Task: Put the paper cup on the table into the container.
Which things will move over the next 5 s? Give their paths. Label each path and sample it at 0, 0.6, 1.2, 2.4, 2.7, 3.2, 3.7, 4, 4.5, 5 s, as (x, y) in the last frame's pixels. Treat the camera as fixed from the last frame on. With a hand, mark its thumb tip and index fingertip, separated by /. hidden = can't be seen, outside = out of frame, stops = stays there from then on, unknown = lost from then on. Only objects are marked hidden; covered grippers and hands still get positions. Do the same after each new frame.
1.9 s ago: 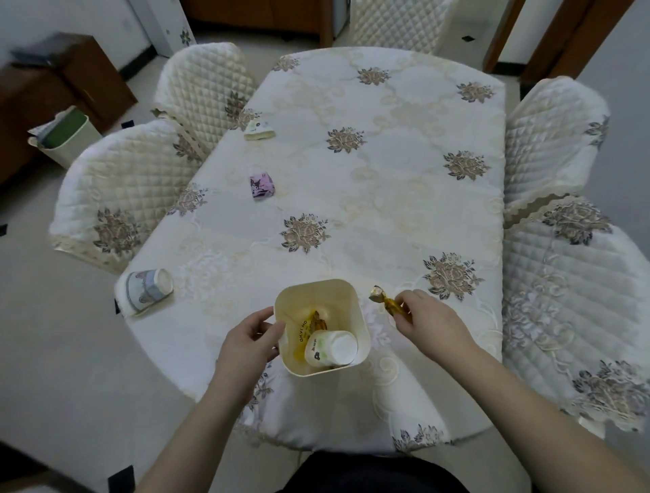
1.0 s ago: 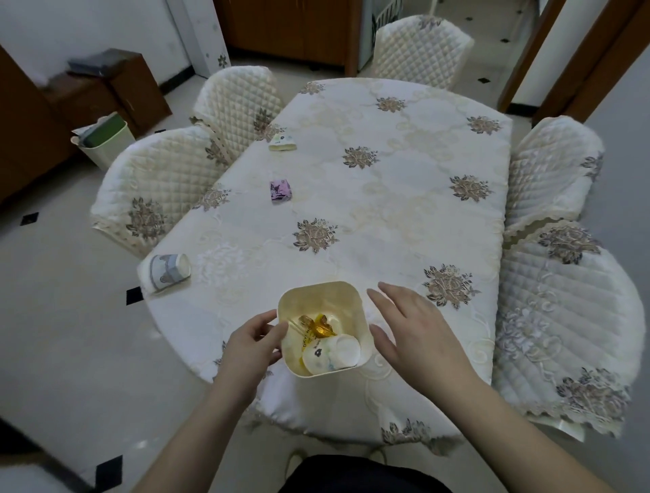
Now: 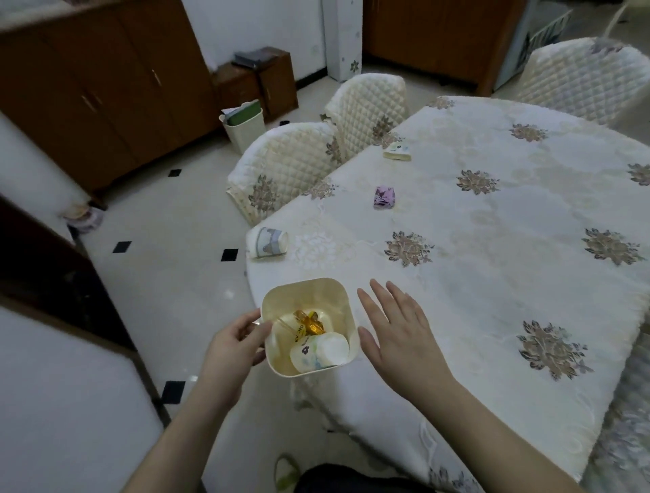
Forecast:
cream plastic container: (309, 327) (161, 322) (134, 295) (172, 212) (188, 210) (205, 214) (201, 215) (199, 214) (206, 210) (203, 207)
gold wrapper: (312, 324) (162, 318) (131, 296) (175, 208) (188, 208) (206, 212) (202, 214) (200, 214) (206, 210) (204, 204)
blue patterned paper cup: (268, 242) (268, 242) (268, 242) (268, 242) (268, 242) (268, 242) (268, 242) (265, 246) (246, 210) (209, 202)
left hand: (267, 323)/(270, 312) (114, 325)/(123, 312) (89, 299)/(98, 290) (154, 199)/(167, 199) (178, 195)/(187, 192) (198, 194)/(210, 192) (187, 196)/(197, 196) (182, 196)/(193, 195) (190, 194)/(200, 193) (196, 192)/(203, 188)
right hand: (361, 325)/(363, 290) (211, 295)/(218, 264) (199, 271)/(204, 242) (242, 224)/(260, 209) (236, 221)/(257, 209) (246, 243)/(273, 225) (269, 243)/(268, 218) (262, 258)/(274, 230) (225, 218)/(252, 199) (193, 215)/(215, 185)

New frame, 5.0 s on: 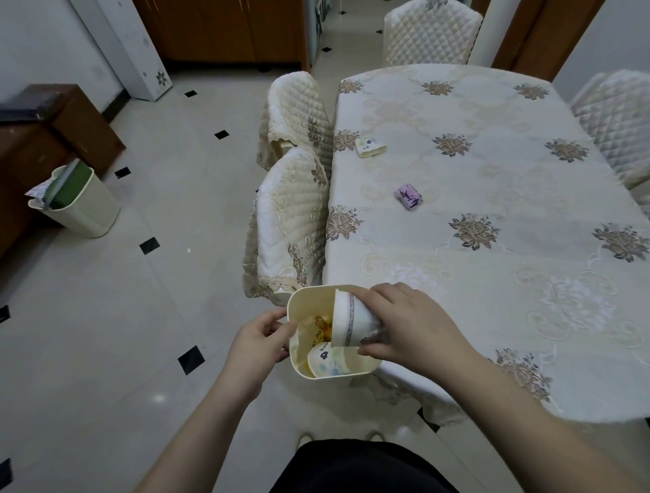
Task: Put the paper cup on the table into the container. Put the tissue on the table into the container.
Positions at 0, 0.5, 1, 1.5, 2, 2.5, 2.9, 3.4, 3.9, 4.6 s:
cream plastic container: (327, 331) (329, 331) (332, 326) (310, 329) (181, 372) (41, 403) (50, 345) (62, 245) (62, 197) (121, 128)
blue patterned paper cup: (356, 319) (326, 325) (331, 319) (310, 322) (181, 365) (41, 397) (53, 339) (63, 241) (61, 194) (122, 125)
left hand: (294, 319)/(298, 307) (289, 323)/(296, 309) (290, 319)/(293, 306) (264, 333)/(270, 320) (127, 392)/(138, 377) outside outside (7, 250)/(20, 245) (18, 199)/(24, 193) (97, 122)/(102, 115)
right hand: (361, 353)/(352, 292) (358, 324)/(361, 278) (385, 312)/(389, 275) (372, 308)/(372, 275) (226, 338)/(230, 298) (90, 354)/(104, 311) (96, 307)/(104, 269) (109, 219)/(120, 197) (80, 170)/(94, 151) (134, 110)/(154, 100)

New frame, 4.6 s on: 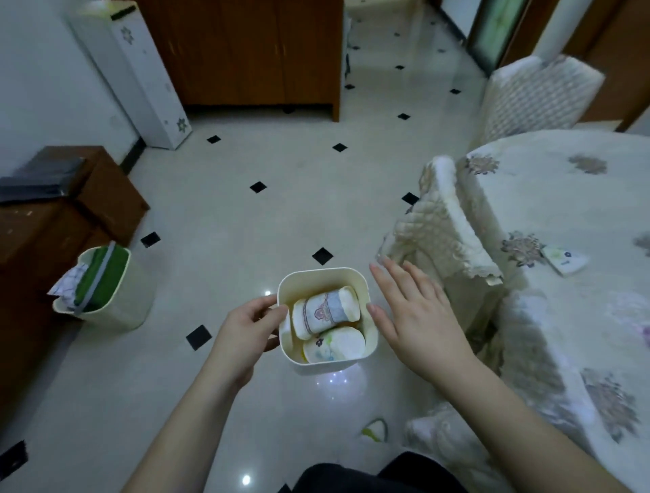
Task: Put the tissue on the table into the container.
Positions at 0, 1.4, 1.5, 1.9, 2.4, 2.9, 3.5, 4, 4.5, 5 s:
cream plastic container: (327, 319) (570, 198) (576, 209) (631, 241) (641, 266) (629, 270) (632, 270) (612, 265) (591, 251) (560, 233)
blue patterned paper cup: (325, 311) (576, 195) (584, 206) (638, 239) (647, 264) (638, 269) (639, 269) (616, 257) (601, 248) (568, 230)
crumpled purple wrapper: (645, 335) (645, 335) (645, 335) (645, 335) (645, 335) outside outside (641, 263) (556, 254) (530, 238)
left hand: (284, 308)/(296, 299) (549, 170)/(562, 170) (560, 177)/(570, 181) (617, 210)/(632, 212) (621, 233)/(635, 237) (614, 237)/(621, 240) (615, 236)/(624, 241) (603, 232)/(604, 236) (577, 220)/(586, 224) (544, 205)/(554, 208)
right hand: (372, 304)/(377, 270) (647, 222)/outside outside outside outside outside outside (645, 256)/outside outside (636, 241)/outside

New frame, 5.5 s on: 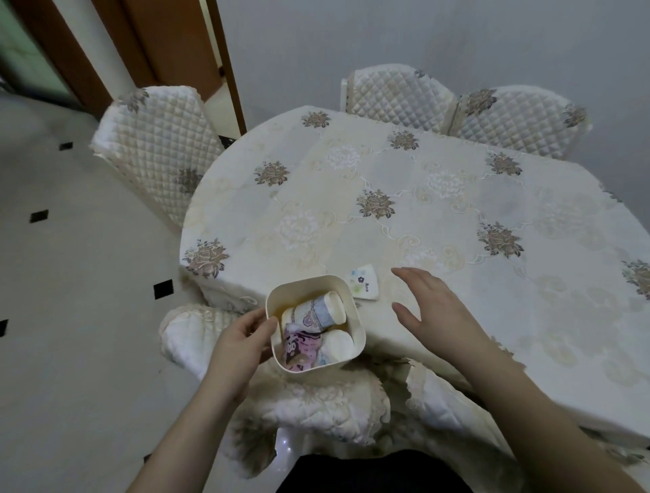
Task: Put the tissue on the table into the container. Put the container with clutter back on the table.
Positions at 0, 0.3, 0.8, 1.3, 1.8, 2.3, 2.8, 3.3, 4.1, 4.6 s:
cream plastic container: (315, 324) (306, 317) (307, 303) (304, 307) (315, 303) (324, 309) (324, 314) (336, 301) (361, 255) (363, 263)
blue patterned paper cup: (315, 313) (305, 305) (305, 293) (302, 297) (313, 294) hidden hidden hidden hidden hidden
crumpled purple wrapper: (302, 347) (294, 341) (297, 331) (294, 334) (306, 330) (317, 339) (309, 341) (316, 328) (335, 264) (332, 261)
flattened floral paper cup: (364, 283) (364, 283) (364, 283) (360, 284) (370, 259) (336, 302) (329, 314) (338, 300) (362, 238) (367, 239)
left hand: (273, 321)/(281, 311) (264, 316)/(272, 305) (268, 307)/(273, 293) (265, 310)/(271, 299) (277, 305)/(283, 294) (290, 307)/(299, 297) (283, 315)/(291, 306) (290, 304)/(298, 294) (365, 304)/(312, 244) (360, 301)/(335, 243)
right hand: (395, 302)/(393, 268) (380, 293)/(376, 259) (357, 297)/(357, 262) (358, 300)/(361, 268) (361, 280)/(368, 235) (333, 331)/(322, 274) (373, 302)/(364, 253) (377, 348)/(362, 267) (402, 247)/(379, 229) (389, 271)/(380, 230)

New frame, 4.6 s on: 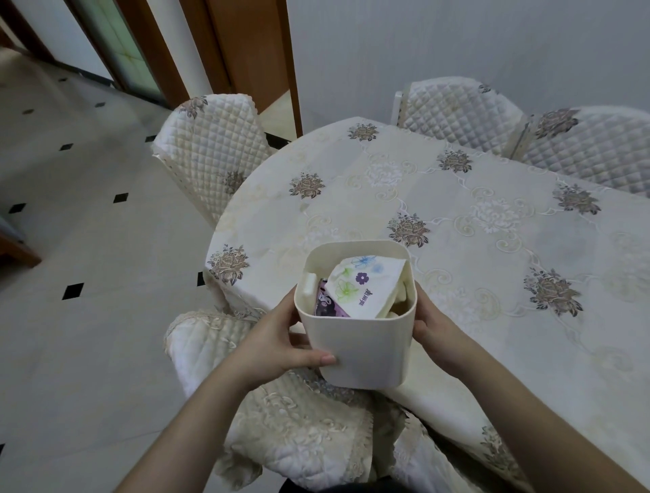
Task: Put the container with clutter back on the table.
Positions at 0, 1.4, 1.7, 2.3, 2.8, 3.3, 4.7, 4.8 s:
cream plastic container: (356, 310) (337, 301) (309, 313) (202, 354) outside outside outside outside
crumpled purple wrapper: (326, 301) (305, 279) (278, 289) (158, 334) outside outside outside outside
flattened floral paper cup: (365, 285) (338, 286) (310, 294) (195, 329) outside outside outside outside
left hand: (339, 355)/(327, 284) (325, 348)/(288, 282) (294, 355)/(266, 296) (180, 411)/(151, 345) outside outside outside outside
right hand: (387, 322)/(385, 273) (375, 333)/(382, 279) (348, 345)/(360, 282) (240, 383)/(251, 306) outside/(22, 425) outside outside outside

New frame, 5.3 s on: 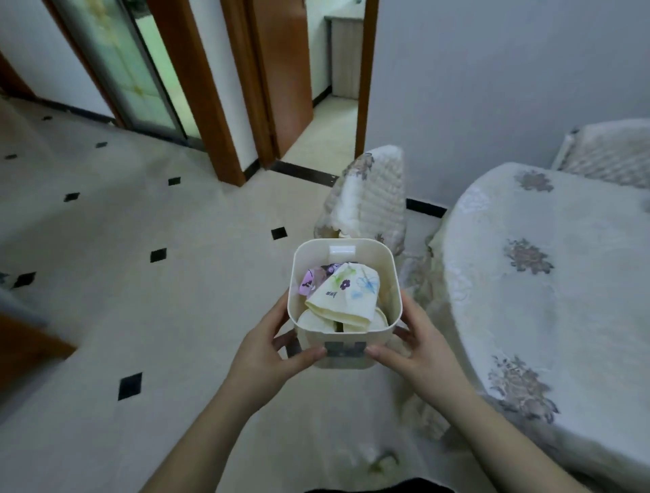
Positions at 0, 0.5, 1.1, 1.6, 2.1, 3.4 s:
cream plastic container: (344, 300) (480, 225) (547, 212) (638, 281) (627, 331) (591, 320)
crumpled purple wrapper: (315, 280) (455, 204) (536, 190) (635, 255) (634, 310) (608, 305)
flattened floral paper cup: (345, 295) (481, 224) (549, 211) (640, 282) (625, 334) (591, 324)
left hand: (325, 350)/(305, 287) (446, 258)/(447, 205) (504, 224)/(522, 193) (579, 274)/(616, 258) (568, 317)/(617, 304) (530, 306)/(579, 292)
right hand: (365, 348)/(387, 280) (490, 262)/(521, 224) (535, 234)/(590, 226) (606, 297)/outside (587, 339)/outside (543, 346)/(594, 348)

